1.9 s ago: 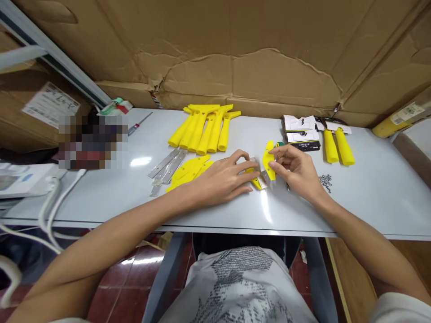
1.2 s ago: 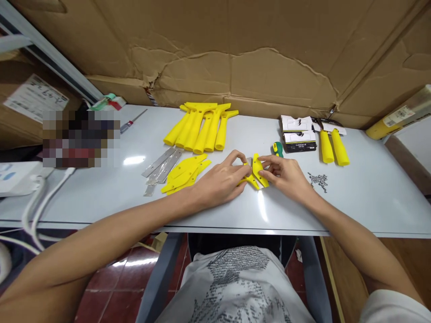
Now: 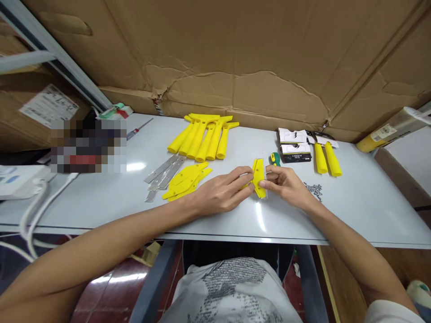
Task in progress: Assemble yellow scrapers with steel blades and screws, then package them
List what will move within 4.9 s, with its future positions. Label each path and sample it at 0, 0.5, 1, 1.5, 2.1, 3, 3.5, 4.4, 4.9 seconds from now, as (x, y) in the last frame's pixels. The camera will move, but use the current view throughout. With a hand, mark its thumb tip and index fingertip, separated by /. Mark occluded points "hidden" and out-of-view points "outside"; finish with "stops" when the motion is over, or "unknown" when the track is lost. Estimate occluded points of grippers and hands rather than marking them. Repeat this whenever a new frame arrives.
yellow scraper with steel blade: (256, 184) (251, 182) (250, 181) (248, 176) (246, 172) (249, 175) (249, 178) (256, 193) (254, 189)
yellow scraper cover plate: (259, 178) (255, 179) (253, 178) (251, 174) (249, 170) (252, 172) (253, 176) (261, 193) (258, 188)
left hand: (246, 190)/(253, 189) (253, 181)/(251, 168) (253, 181)/(247, 182) (253, 178)/(245, 179) (252, 175)/(245, 175) (252, 178)/(244, 177) (253, 183)/(246, 181) (257, 197)/(256, 195) (255, 193)/(253, 192)
right hand: (256, 185)/(257, 182) (252, 187)/(252, 182) (256, 179)/(256, 178) (256, 182)/(259, 181) (267, 170)/(264, 173) (305, 180)/(303, 181) (305, 181)/(305, 181) (258, 187)/(260, 185) (266, 178)/(262, 187)

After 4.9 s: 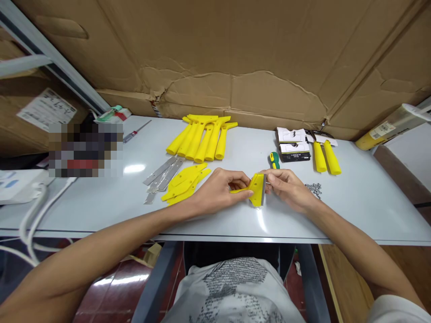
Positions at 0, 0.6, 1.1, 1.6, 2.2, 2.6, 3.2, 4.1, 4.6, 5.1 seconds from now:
yellow scraper with steel blade: (253, 190) (252, 189) (248, 186) (247, 186) (246, 187) (246, 188) (247, 190) (247, 189) (245, 180) (246, 185)
yellow scraper cover plate: (257, 189) (255, 188) (252, 183) (251, 185) (250, 186) (251, 186) (252, 189) (253, 187) (251, 178) (252, 184)
left hand: (254, 194)/(252, 192) (254, 190)/(252, 191) (254, 185)/(243, 187) (253, 188)/(243, 188) (253, 188)/(244, 188) (252, 189)/(244, 189) (254, 193)/(246, 192) (256, 193)/(246, 189) (257, 187)/(247, 183) (259, 190)/(246, 185)
right hand: (264, 179)/(261, 188) (256, 184)/(259, 172) (256, 186)/(258, 183) (305, 174)/(307, 176) (329, 191)/(322, 184) (326, 185)/(319, 182) (313, 182)/(307, 186) (354, 209)/(346, 204) (361, 212)/(352, 206) (361, 214)/(352, 207)

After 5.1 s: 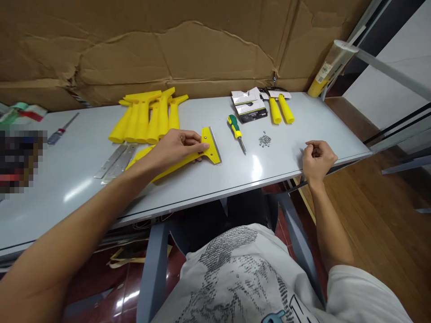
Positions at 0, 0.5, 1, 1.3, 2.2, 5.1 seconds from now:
left hand: (216, 149)/(206, 149) (219, 153)/(208, 153) (215, 154)/(204, 154) (212, 155)/(204, 155) (212, 154)/(204, 156) (207, 151)/(201, 155)
right hand: (311, 148)/(306, 145) (312, 181)/(307, 187) (291, 227)/(291, 214) (287, 219)/(290, 211) (285, 215)/(289, 210) unknown

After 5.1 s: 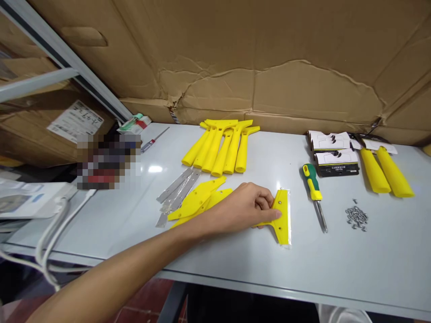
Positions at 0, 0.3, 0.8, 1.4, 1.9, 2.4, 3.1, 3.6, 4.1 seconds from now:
yellow scraper cover plate: (281, 216) (282, 217) (283, 217) (286, 224) (284, 223) (285, 224) (283, 221) (284, 219) (284, 223)
left hand: (282, 218)/(270, 218) (283, 219)/(270, 218) (283, 220)/(271, 219) (302, 237)/(275, 224) (301, 236)/(275, 223) (300, 237)/(273, 223) (295, 232)/(273, 221) stops

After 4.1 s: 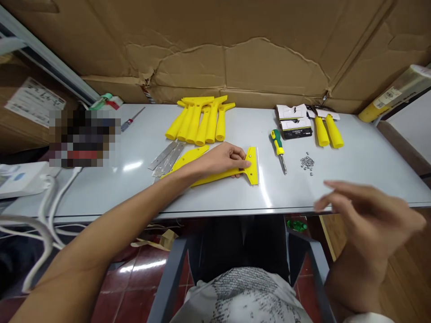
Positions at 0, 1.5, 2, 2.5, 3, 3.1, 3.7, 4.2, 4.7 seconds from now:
yellow scraper with steel blade: (247, 168) (247, 167) (247, 167) (250, 162) (250, 161) (250, 162) (251, 159) (249, 155) (252, 148)
yellow scraper cover plate: (252, 166) (251, 166) (250, 164) (252, 160) (253, 159) (253, 160) (254, 158) (254, 154) (256, 147)
left hand: (259, 169)/(246, 167) (258, 167)/(245, 168) (253, 163)/(247, 167) (253, 161)/(250, 167) (251, 162)/(251, 165) (251, 161)/(250, 165) (251, 161)/(250, 165) (250, 158)/(248, 160) (251, 155)/(250, 153)

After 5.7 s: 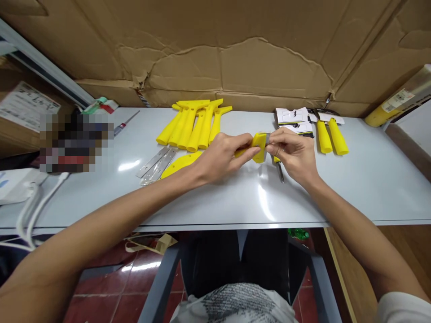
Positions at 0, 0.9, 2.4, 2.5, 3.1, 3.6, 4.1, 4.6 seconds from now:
yellow scraper with steel blade: (255, 148) (253, 162) (252, 168) (252, 168) (251, 165) (254, 157) (254, 159) (255, 162)
green and yellow screwdriver: (277, 160) (277, 160) (271, 136) (272, 136) (263, 134) (256, 123) (262, 124) (260, 130)
left hand: (258, 149)/(245, 156) (247, 164)/(249, 164) (252, 174)/(249, 164) (252, 175)/(250, 165) (251, 169)/(249, 161) (253, 162)/(249, 155) (253, 165)/(251, 158) (255, 168)/(251, 161)
right hand: (262, 148)/(263, 146) (278, 139)/(285, 124) (268, 130)/(282, 107) (269, 130)/(281, 106) (271, 135)/(281, 107) (263, 117)/(267, 86) (273, 125)/(281, 86) (259, 137)/(277, 101)

